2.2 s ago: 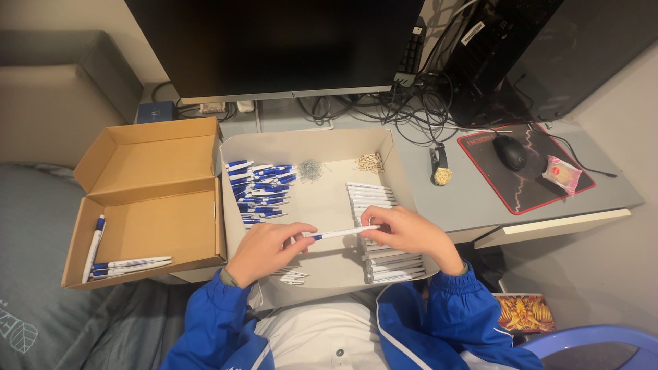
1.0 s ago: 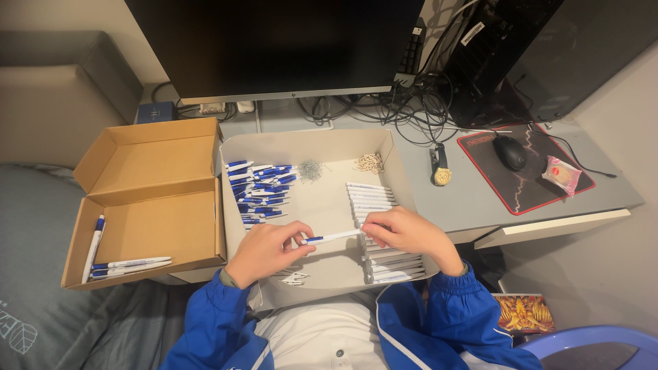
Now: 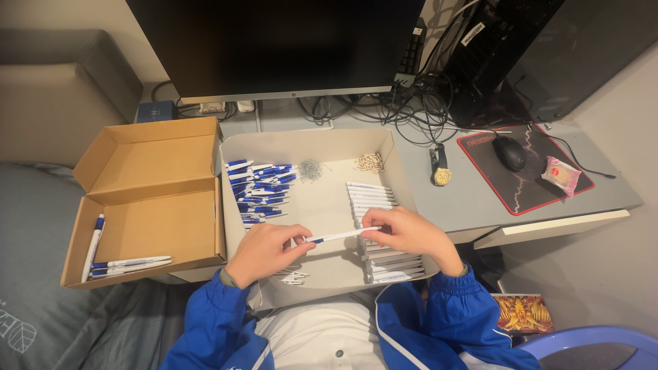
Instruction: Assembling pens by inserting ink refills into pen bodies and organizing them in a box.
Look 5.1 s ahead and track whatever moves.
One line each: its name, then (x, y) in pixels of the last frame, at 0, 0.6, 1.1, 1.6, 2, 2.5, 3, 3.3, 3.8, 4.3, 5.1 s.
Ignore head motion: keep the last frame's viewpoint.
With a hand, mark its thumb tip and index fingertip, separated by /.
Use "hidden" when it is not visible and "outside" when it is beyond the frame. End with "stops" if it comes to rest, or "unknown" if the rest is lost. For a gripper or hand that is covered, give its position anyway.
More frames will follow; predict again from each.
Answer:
blue-grip pen upper section: (311, 241) (313, 239) (313, 243) (310, 238) (310, 239) (313, 238) (315, 239) (314, 236) (299, 219) (294, 180) (349, 138)
white pen barrel: (351, 233) (353, 234) (352, 235) (347, 233) (347, 233) (351, 231) (351, 232) (351, 230) (351, 223) (360, 211) (355, 217)
left hand: (308, 243)/(311, 238) (309, 239)/(312, 243) (310, 237)/(308, 250) (309, 247)/(314, 231) (309, 243)/(312, 235) (311, 237)/(315, 241) (309, 234)/(308, 248) (306, 231)/(305, 248) (289, 216)/(294, 232) (284, 183)/(295, 179) (340, 141)/(339, 137)

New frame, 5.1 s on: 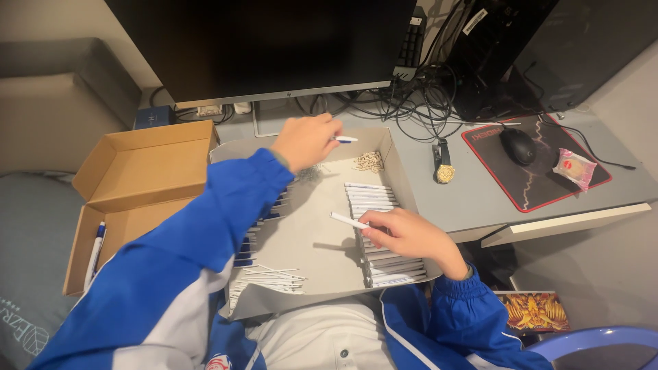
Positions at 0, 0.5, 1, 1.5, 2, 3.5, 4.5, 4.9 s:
blue-grip pen upper section: (344, 139) (375, 145) hidden hidden hidden hidden hidden hidden
left hand: (336, 142)/(335, 138) (359, 144)/(366, 139) (364, 141)/(371, 143) (369, 141)/(372, 145) (367, 144)/(371, 147) (359, 133)/(365, 131) (234, 177)/(241, 177) (229, 178)/(235, 179)

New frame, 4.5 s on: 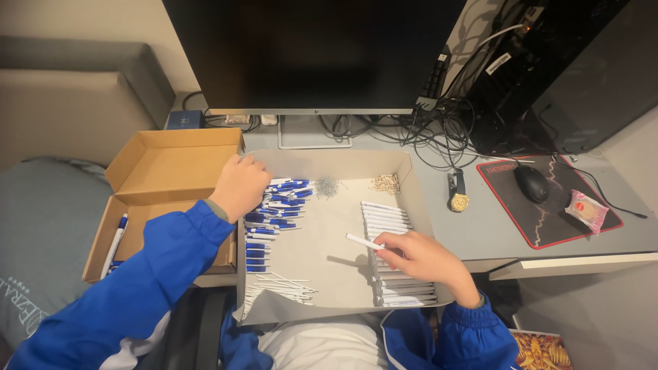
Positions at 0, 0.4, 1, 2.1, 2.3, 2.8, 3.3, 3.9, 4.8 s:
thin white ink refill: hidden hidden hidden hidden hidden hidden hidden (342, 252) (306, 268)
left hand: (257, 184)/(263, 184) (252, 184)/(257, 186) (247, 189)/(254, 192) (332, 257)/(340, 252) (324, 265)/(340, 257) (344, 257)/(336, 256) (336, 251)/(340, 251) (317, 254)/(329, 255) (274, 259)/(279, 264)
right hand: (384, 251)/(378, 254) (384, 251)/(376, 253) (383, 252)/(375, 254) (383, 252)/(367, 249) (376, 257)/(362, 246) (348, 261)/(342, 242) (350, 255)/(347, 247) (359, 253)/(358, 255) (376, 258)/(374, 265)

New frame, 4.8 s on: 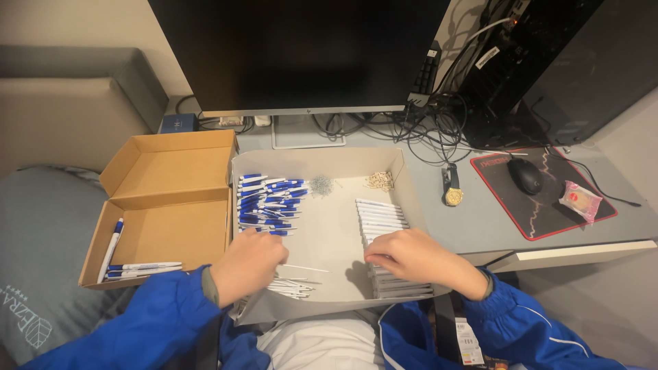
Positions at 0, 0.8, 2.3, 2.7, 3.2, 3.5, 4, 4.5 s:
thin white ink refill: (302, 267) (280, 278) hidden hidden hidden hidden hidden hidden
left hand: (270, 260)/(275, 265) (252, 272)/(250, 275) (366, 243)/(355, 249) (337, 197)/(325, 205) (316, 182)/(310, 187) (318, 183)/(313, 185) (326, 183)/(312, 185) (276, 202)/(253, 214)
right hand: (371, 255)/(370, 262) (370, 256)/(375, 268) (383, 244)/(365, 238) (401, 244)/(372, 237) (395, 251)/(370, 242) (390, 253)/(379, 251) (393, 274)/(386, 273) (393, 280)/(388, 279)

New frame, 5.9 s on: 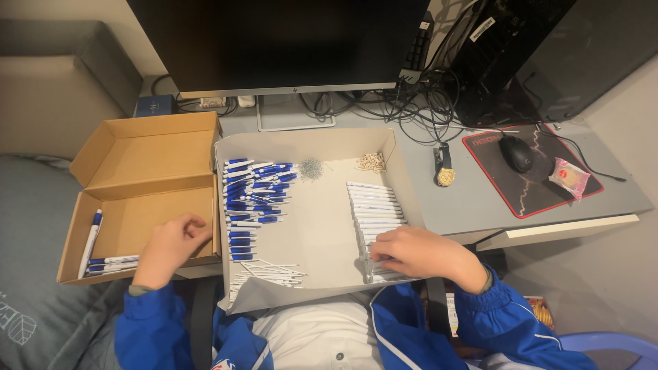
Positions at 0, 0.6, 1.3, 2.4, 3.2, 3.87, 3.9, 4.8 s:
assembled white and blue pen: hidden (213, 219) (199, 216) (304, 236) (322, 230) (328, 240) stops
left hand: (211, 232)/(201, 226) (213, 231)/(210, 229) (206, 228)/(194, 230) (316, 245)/(327, 240) (302, 243)/(315, 223) (296, 248)/(305, 238) (296, 250)/(305, 237) (300, 252)/(307, 239)
right hand: (383, 263)/(381, 261) (384, 266)/(386, 263) (377, 260)/(382, 257) (360, 236)/(344, 224) (363, 228)/(361, 237) (367, 240)/(374, 246) (367, 239)/(374, 246) (363, 233)/(372, 254)

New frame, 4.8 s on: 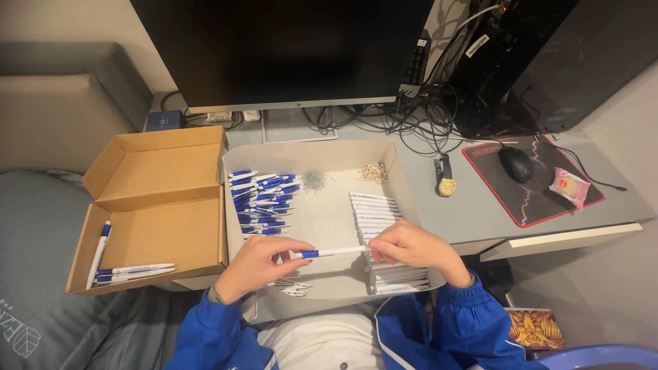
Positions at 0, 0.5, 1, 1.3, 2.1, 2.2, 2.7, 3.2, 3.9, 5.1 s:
right hand: (368, 242)/(378, 263) (368, 240)/(388, 257) (368, 241)/(392, 253) (367, 243)/(384, 258) (369, 246)/(368, 256) (368, 246)/(368, 256) (367, 248)/(368, 251) (367, 247)/(370, 251) (368, 240)/(379, 258) (366, 243)/(377, 259)

